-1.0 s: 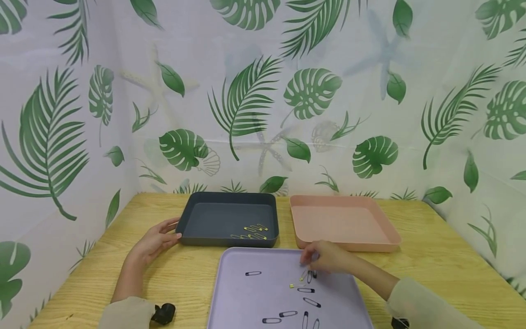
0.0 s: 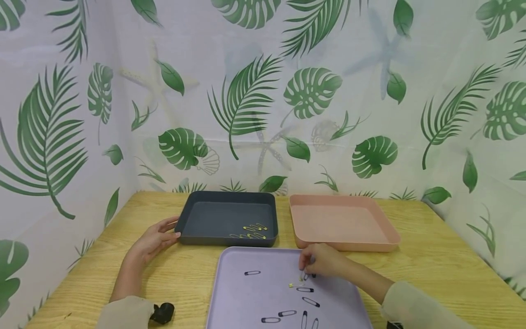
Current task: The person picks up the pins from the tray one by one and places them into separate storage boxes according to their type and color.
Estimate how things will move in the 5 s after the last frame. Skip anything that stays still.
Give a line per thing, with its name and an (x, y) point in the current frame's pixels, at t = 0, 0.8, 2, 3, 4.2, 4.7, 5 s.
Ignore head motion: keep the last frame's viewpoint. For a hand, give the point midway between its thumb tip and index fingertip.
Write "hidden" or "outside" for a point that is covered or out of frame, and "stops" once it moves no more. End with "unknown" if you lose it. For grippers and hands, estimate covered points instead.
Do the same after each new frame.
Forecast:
yellow safety pin: (302, 277) (300, 271) (297, 268) (276, 240) (254, 224) (245, 223) (243, 223)
right hand: (308, 261) (309, 259) (307, 258) (290, 235) (265, 220) (257, 219) (255, 218)

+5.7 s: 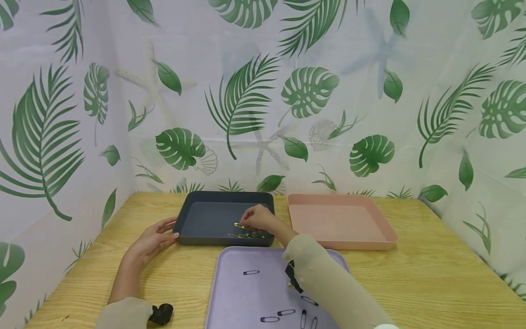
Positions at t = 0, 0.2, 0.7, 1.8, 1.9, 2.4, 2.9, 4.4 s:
yellow safety pin: (293, 284) (293, 284) (293, 284) (293, 284) (293, 284) (293, 284) (295, 284) (291, 273)
right hand: (251, 219) (251, 219) (253, 217) (288, 251) (291, 255) (304, 268) (305, 272) (301, 262)

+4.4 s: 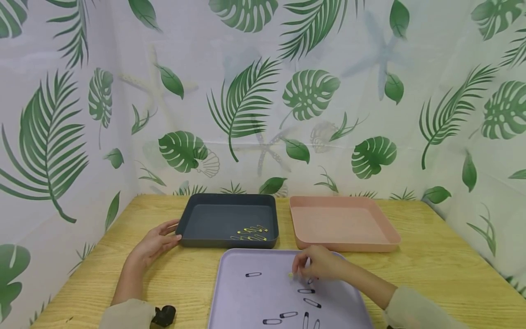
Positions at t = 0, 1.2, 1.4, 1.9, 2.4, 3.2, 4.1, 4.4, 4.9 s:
yellow safety pin: (293, 275) (273, 247) (270, 244) (262, 237) (255, 231) (249, 228) stops
right hand: (303, 264) (285, 241) (281, 238) (273, 232) (267, 227) (262, 223) (261, 222) (262, 221) (270, 220)

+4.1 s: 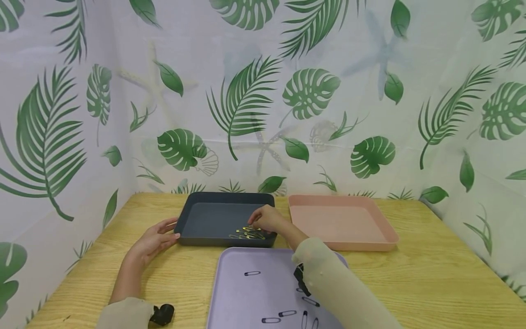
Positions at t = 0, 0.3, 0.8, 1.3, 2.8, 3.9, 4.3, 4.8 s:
left hand: (194, 221) (194, 221) (195, 221) (194, 206) (280, 288) (279, 306) stops
right hand: (260, 220) (261, 220) (270, 219) (300, 218) (392, 227) stops

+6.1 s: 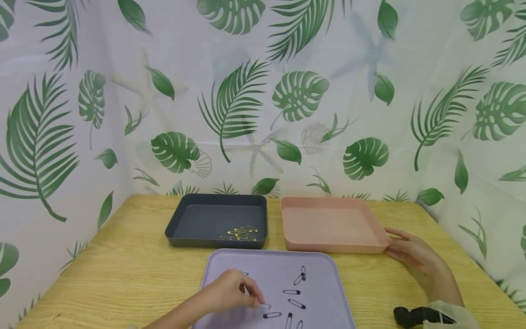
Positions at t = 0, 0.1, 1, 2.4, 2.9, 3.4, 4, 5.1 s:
black safety pin: (264, 305) (265, 302) (280, 256) (310, 222) (313, 224) (315, 226) (313, 233) (313, 233)
left hand: (269, 292) (270, 289) (285, 247) (313, 217) (314, 219) (317, 221) (317, 218) (293, 232)

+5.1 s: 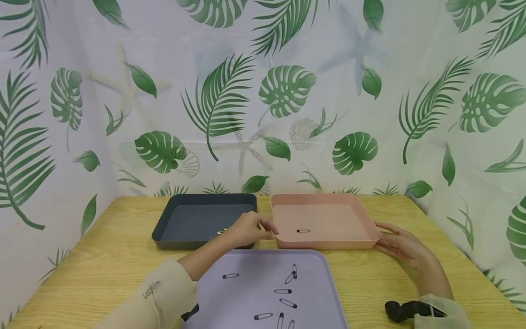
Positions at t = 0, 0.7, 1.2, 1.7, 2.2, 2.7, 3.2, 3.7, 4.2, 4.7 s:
black safety pin: (231, 275) (231, 275) (231, 275) (231, 274) (237, 270) (248, 261) (259, 257) (270, 250) (281, 242) (286, 233)
left hand: (283, 230) (246, 256) (241, 265) (241, 265) (246, 260) (256, 253) (266, 248) (275, 242) (284, 235) (291, 226)

